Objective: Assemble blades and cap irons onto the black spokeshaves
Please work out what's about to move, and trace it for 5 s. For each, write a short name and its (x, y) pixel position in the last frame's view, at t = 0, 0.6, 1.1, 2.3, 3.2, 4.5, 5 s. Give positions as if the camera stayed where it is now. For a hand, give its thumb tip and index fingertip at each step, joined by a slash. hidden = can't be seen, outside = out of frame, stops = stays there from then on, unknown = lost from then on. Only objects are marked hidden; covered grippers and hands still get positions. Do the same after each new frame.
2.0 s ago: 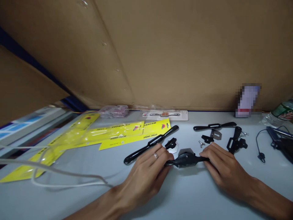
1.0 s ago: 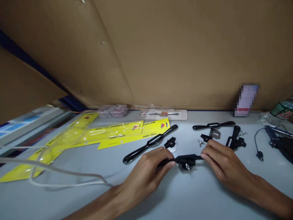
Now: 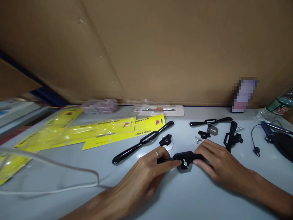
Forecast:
left hand: (160, 166)/(184, 164) (158, 170)/(184, 166) (160, 172)/(185, 168) (173, 168)/(181, 169) (171, 170)/(183, 167) (169, 169)/(184, 164) unknown
right hand: (195, 159)/(196, 161) (197, 158)/(195, 162) (195, 164)/(193, 166) (198, 163)/(196, 165) (192, 160)/(199, 168) outside unknown

